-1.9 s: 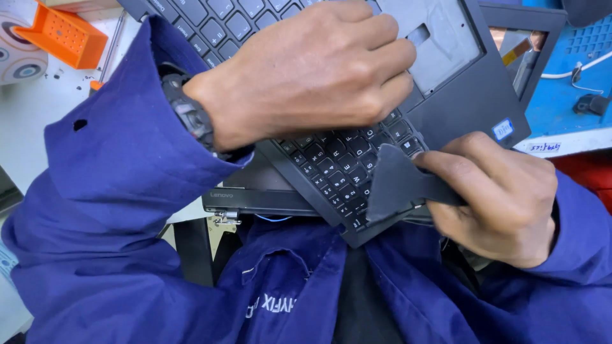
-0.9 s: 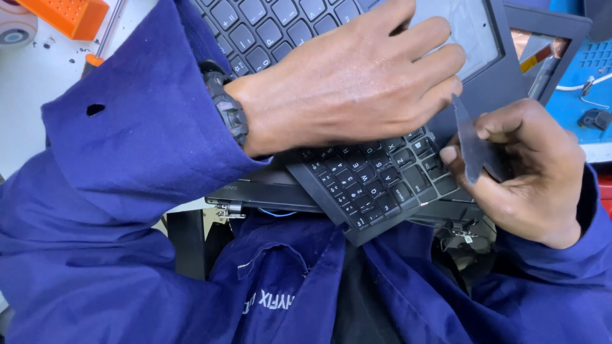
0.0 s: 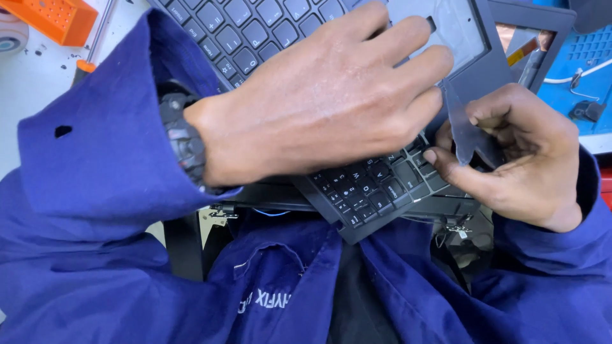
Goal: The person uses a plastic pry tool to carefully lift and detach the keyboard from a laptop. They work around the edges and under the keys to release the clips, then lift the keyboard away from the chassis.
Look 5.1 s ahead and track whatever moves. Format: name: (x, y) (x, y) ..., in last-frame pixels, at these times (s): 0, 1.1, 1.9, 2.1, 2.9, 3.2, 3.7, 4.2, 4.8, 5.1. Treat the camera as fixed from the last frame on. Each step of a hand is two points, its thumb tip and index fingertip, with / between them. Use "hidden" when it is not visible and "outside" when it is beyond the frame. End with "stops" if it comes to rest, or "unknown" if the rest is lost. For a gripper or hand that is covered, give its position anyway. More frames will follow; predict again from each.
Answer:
black plastic pry tool: (469, 134) (467, 114) (498, 100) (494, 119) (440, 125) (431, 124) (369, 149) (394, 175) (424, 150) (409, 163)
laptop palmrest with keyboard: (349, 105) (329, 71) (335, 63) (335, 65) (338, 71) (318, 90) (318, 86) (314, 86) (299, 87) (303, 88)
left hand: (403, 70)/(376, 109) (400, 152)/(387, 144) (394, 186)/(386, 142) (399, 183)/(392, 136) (393, 67)/(355, 88) (376, 56)/(349, 80) (369, 55)/(350, 81) (383, 60)/(350, 92) (406, 55)/(456, 56) (390, 61)/(494, 98)
right hand: (425, 153)/(465, 135) (446, 129)/(458, 111) (459, 109)/(449, 96) (455, 124)/(456, 106) (461, 141)/(461, 115) (453, 148)/(452, 119) (385, 182)/(364, 154) (440, 172)/(409, 143) (437, 158)/(429, 129) (431, 164)/(410, 146)

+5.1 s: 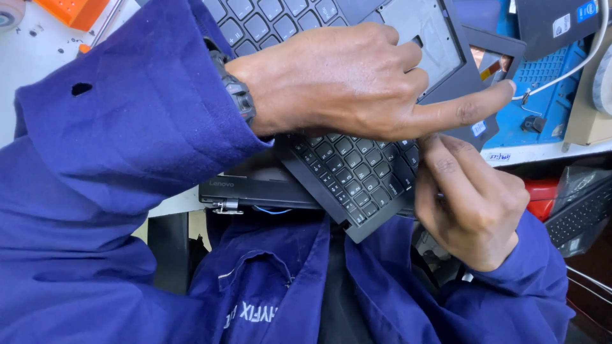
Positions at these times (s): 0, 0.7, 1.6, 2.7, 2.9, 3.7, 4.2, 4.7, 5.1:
black plastic pry tool: (419, 158) (404, 174) (428, 174) (485, 146) (482, 157) (402, 152) (484, 163) (472, 164) (442, 203)
laptop palmrest with keyboard: (330, 86) (341, 88) (351, 98) (364, 87) (361, 86) (361, 88) (375, 87) (375, 85) (393, 99)
left hand: (409, 67)/(500, 97) (418, 98)/(479, 122) (430, 113)/(455, 120) (440, 93)/(420, 103) (443, 86)/(423, 101) (435, 94)/(418, 108) (437, 82)/(424, 100) (391, 224)/(432, 139) (430, 183)/(447, 145)
right hand: (438, 158)/(421, 142) (398, 159)/(381, 154) (408, 149)/(405, 157) (457, 155)/(452, 151) (467, 159)/(462, 146) (438, 149)/(413, 137) (493, 169)/(489, 144) (497, 171)/(488, 148) (476, 192)/(468, 189)

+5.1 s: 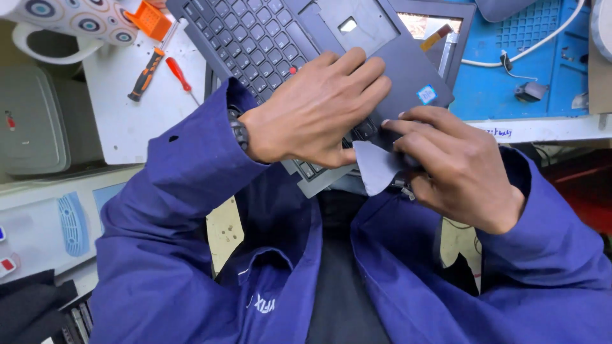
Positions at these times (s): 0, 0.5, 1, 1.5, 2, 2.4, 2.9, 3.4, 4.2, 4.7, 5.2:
black plastic pry tool: (382, 167) (375, 174) (397, 134) (340, 65) (339, 62) (345, 61) (345, 62) (332, 62) (320, 66) (326, 62) (293, 196)
laptop palmrest with keyboard: (306, 59) (284, 61) (257, 61) (255, 60) (254, 60) (258, 60) (260, 62) (255, 61) (241, 63) (254, 64) (242, 63)
left hand: (369, 146)/(364, 101) (344, 125)/(354, 110) (289, 135)/(300, 126) (276, 121)/(287, 96) (269, 117)/(284, 97) (271, 113)/(282, 103) (271, 120)/(280, 111) (275, 118)/(280, 94) (246, 131)/(251, 122) (275, 159)/(236, 116) (235, 166)/(225, 123)
right hand: (425, 161)/(404, 151) (402, 157)/(387, 157) (404, 139)/(389, 112) (354, 70)/(345, 45) (343, 66)/(350, 41) (344, 80)/(351, 35) (344, 79)/(351, 36) (336, 75)/(336, 39) (330, 80)/(323, 44) (336, 79)/(333, 41) (296, 174)/(288, 153)

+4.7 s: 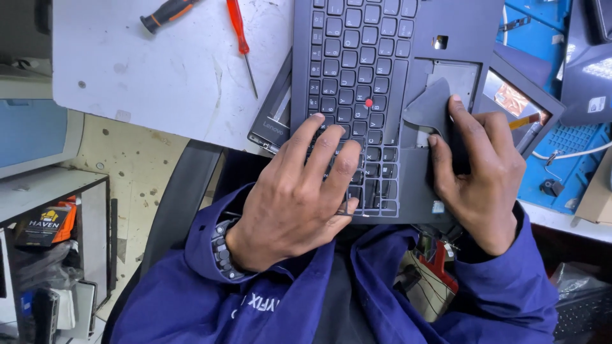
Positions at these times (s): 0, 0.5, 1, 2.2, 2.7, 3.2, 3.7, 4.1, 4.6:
black plastic pry tool: (435, 113) (374, 242) (374, 240) (324, 236) (330, 235) (420, 233) (335, 246) (335, 249) (338, 253)
left hand: (352, 192)/(354, 147) (378, 223)/(351, 156) (330, 218)/(317, 163) (330, 229)/(310, 175) (324, 204)/(306, 182) (322, 203)/(307, 180) (328, 239)/(322, 166) (339, 161)/(356, 141) (378, 154)/(361, 148)
right hand: (438, 133)/(457, 98) (380, 220)/(378, 195) (385, 224)/(386, 204) (350, 215)/(341, 203) (351, 220)/(341, 203) (435, 224)/(418, 204) (355, 213)/(349, 208) (358, 215)/(353, 210) (375, 222)/(360, 218)

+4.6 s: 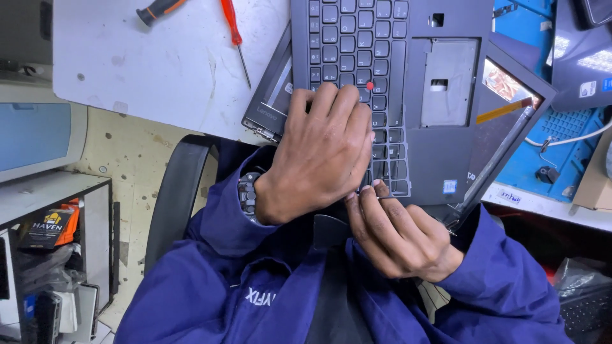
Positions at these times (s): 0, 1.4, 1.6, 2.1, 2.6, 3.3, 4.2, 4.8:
black plastic pry tool: (333, 231) (401, 155) (438, 145) (499, 132) (477, 136) (557, 93) outside (469, 1)
right hand: (369, 199)/(354, 197) (412, 128)/(405, 135) (432, 120)/(421, 125) (459, 121)/(448, 121) (444, 125)/(433, 120) (532, 127)/(589, 77) (468, 28)/outside (466, 30)/outside

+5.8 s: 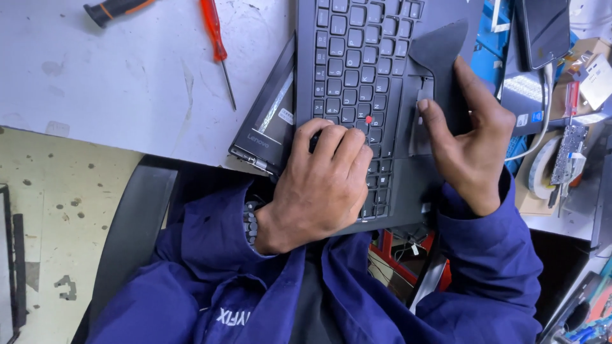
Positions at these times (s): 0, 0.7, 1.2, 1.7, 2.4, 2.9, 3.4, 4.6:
black plastic pry tool: (442, 62) (451, 66) (445, 85) (447, 76) (435, 81) (438, 72) (446, 73) (436, 66)
left hand: (356, 167)/(356, 165) (360, 165)/(358, 168) (366, 160)/(358, 166) (365, 167)/(360, 166) (366, 166)/(362, 169) (366, 171)/(365, 166) stops
right hand: (425, 101)/(460, 59) (445, 99)/(467, 63) (444, 118)/(462, 81) (454, 105)/(459, 71) (441, 113)/(442, 70) (445, 105)/(454, 63) (453, 110)/(462, 64) (444, 96)/(442, 52)

